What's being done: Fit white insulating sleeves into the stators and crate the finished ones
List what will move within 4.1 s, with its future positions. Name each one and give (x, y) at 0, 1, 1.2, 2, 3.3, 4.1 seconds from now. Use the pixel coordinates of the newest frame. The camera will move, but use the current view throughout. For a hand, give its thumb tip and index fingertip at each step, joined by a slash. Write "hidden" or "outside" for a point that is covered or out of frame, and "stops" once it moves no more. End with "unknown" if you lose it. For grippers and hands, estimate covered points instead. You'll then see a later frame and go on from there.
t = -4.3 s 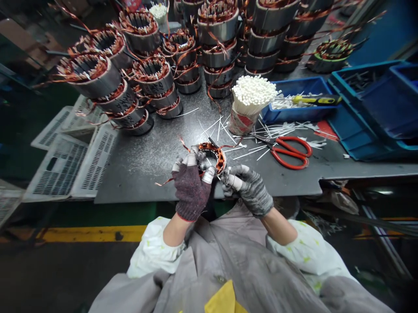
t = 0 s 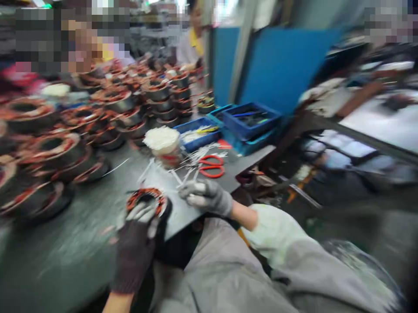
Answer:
white insulating sleeve: (176, 178) (166, 226) (170, 226) (164, 218) (168, 208) hidden
left hand: (154, 225)/(159, 211) (155, 223)/(157, 214) (156, 222)/(156, 216) (156, 218)/(156, 212) (159, 218)/(159, 213) (160, 234)/(162, 220)
right hand: (183, 207)/(178, 203) (186, 249)/(179, 253) (183, 245)/(177, 248) (165, 219)/(168, 213) (177, 195)/(175, 200) (163, 200)/(161, 204)

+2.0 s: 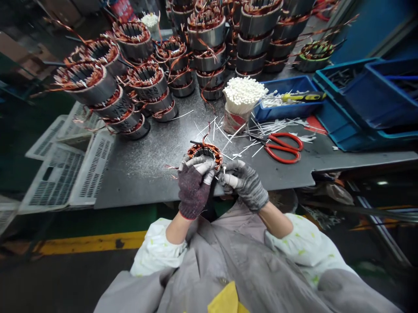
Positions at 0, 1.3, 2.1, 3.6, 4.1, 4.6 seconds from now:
white insulating sleeve: (219, 175) (229, 168) hidden hidden hidden hidden
left hand: (211, 172)/(213, 166) (214, 173)/(214, 168) (210, 187)/(217, 176) (209, 178)/(214, 171) stops
right hand: (221, 177)/(222, 173) (247, 160)/(237, 163) (227, 157)/(221, 161) (251, 214)/(239, 215) (241, 206)/(231, 207) (238, 207)/(227, 206)

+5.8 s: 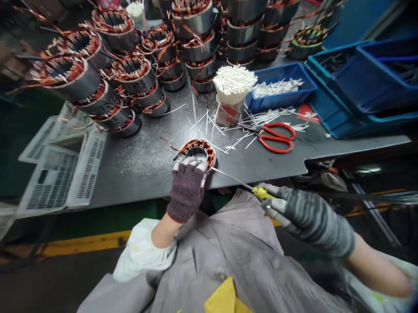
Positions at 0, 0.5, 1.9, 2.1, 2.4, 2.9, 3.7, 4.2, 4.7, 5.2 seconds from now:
copper-wound stator: (197, 156) (200, 159) (197, 159) (198, 159) (198, 159) (198, 160) (196, 161) (195, 161) (206, 168) (202, 164)
yellow-handled screwdriver: (265, 196) (225, 187) (305, 83) stops
red-handled scissors: (272, 136) (272, 136) (272, 136) (272, 136) (272, 136) (272, 136) (272, 136) (272, 136) (270, 139) (283, 138)
white insulating sleeve: hidden (233, 219) (218, 186) (215, 182) (216, 184) (213, 177) (215, 172) (206, 174) hidden hidden
left hand: (203, 173)/(207, 164) (204, 175)/(207, 167) (202, 176)/(205, 169) (202, 176)/(205, 169) (202, 176)/(205, 169) (203, 172)/(198, 158) (204, 174)/(207, 167) (201, 176)/(202, 170) (208, 180)/(209, 180) (203, 176)/(203, 175)
right hand: (270, 210)/(255, 200) (231, 194)/(222, 201) (236, 211)/(226, 212) (231, 208)/(222, 209) (232, 212)/(224, 213) (214, 178)/(211, 177) (223, 167)/(217, 169) (218, 170)/(217, 181) (263, 118)/(254, 122) (271, 145)/(272, 140)

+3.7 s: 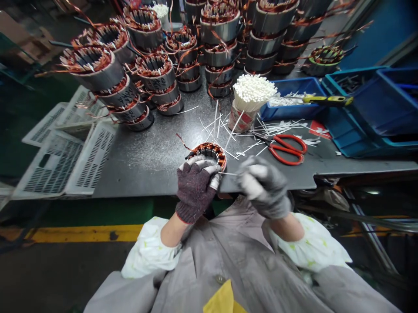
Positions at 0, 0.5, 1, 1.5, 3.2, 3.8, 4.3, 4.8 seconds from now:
copper-wound stator: (208, 161) (207, 161) (218, 169) (214, 164) (211, 163) (208, 164) (158, 175) (130, 169)
red-handled scissors: (282, 147) (282, 147) (282, 148) (293, 149) hidden (278, 157) (294, 143) (294, 143)
white insulating sleeve: (229, 174) (218, 175) hidden hidden hidden hidden hidden hidden
left hand: (215, 175)/(218, 168) (212, 176)/(214, 171) (219, 182)/(219, 181) (214, 177)/(214, 176) (193, 170)/(198, 163) (220, 182)/(219, 163) (174, 185)/(168, 173) (147, 175)/(140, 170)
right hand: (238, 170)/(230, 172) (231, 173)/(227, 184) (283, 126)/(271, 129) (283, 154)/(283, 150) unknown

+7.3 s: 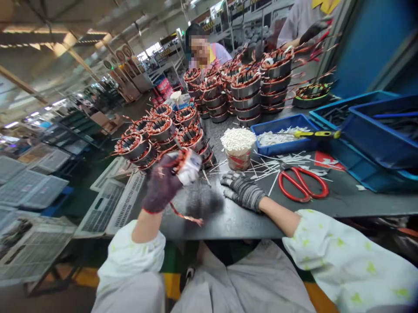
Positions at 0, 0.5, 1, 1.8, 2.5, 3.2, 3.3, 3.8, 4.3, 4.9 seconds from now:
copper-wound stator: (184, 165) (208, 204) stops
white insulating sleeve: hidden hidden hidden hidden (227, 228) (220, 217) stops
left hand: (195, 169)/(187, 156) (201, 229)/(212, 218) (194, 230)/(198, 220) (210, 223)/(217, 215) (212, 219)/(217, 209) (213, 216)/(216, 209) (214, 219)/(217, 211) (215, 221)/(218, 212) (215, 221)/(219, 210) (217, 218)/(219, 210)
right hand: (224, 193)/(220, 184) (229, 211)/(221, 198) (238, 194)/(236, 186) (250, 145)/(255, 146) (248, 262)/(241, 265) (219, 218)/(222, 217) (220, 217)/(221, 216) (221, 217)/(222, 216) (223, 219)/(225, 218) (228, 215)/(230, 219)

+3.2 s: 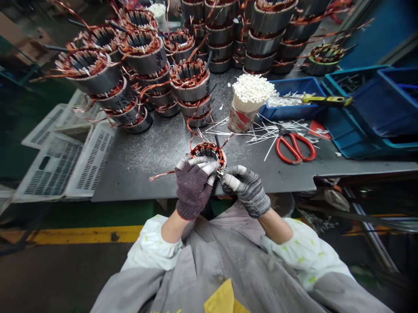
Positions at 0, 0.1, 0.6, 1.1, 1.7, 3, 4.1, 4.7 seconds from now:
copper-wound stator: (208, 161) (207, 161) (207, 162) (207, 161) (205, 162) (213, 167) (205, 163) (207, 163)
white insulating sleeve: hidden hidden hidden hidden hidden hidden (260, 112) (225, 188)
left hand: (213, 173)/(217, 166) (214, 176)/(219, 168) (214, 178)/(219, 169) (215, 178)/(220, 167) (217, 176)/(220, 168) (216, 185)/(217, 183) (210, 177)/(215, 172) (210, 178)/(214, 172)
right hand: (220, 175)/(221, 175) (220, 174)/(219, 174) (220, 175)/(219, 173) (223, 176)/(223, 176) (236, 171)/(234, 175) (224, 171)/(219, 175) (299, 101)/(291, 109) (243, 213)/(239, 217)

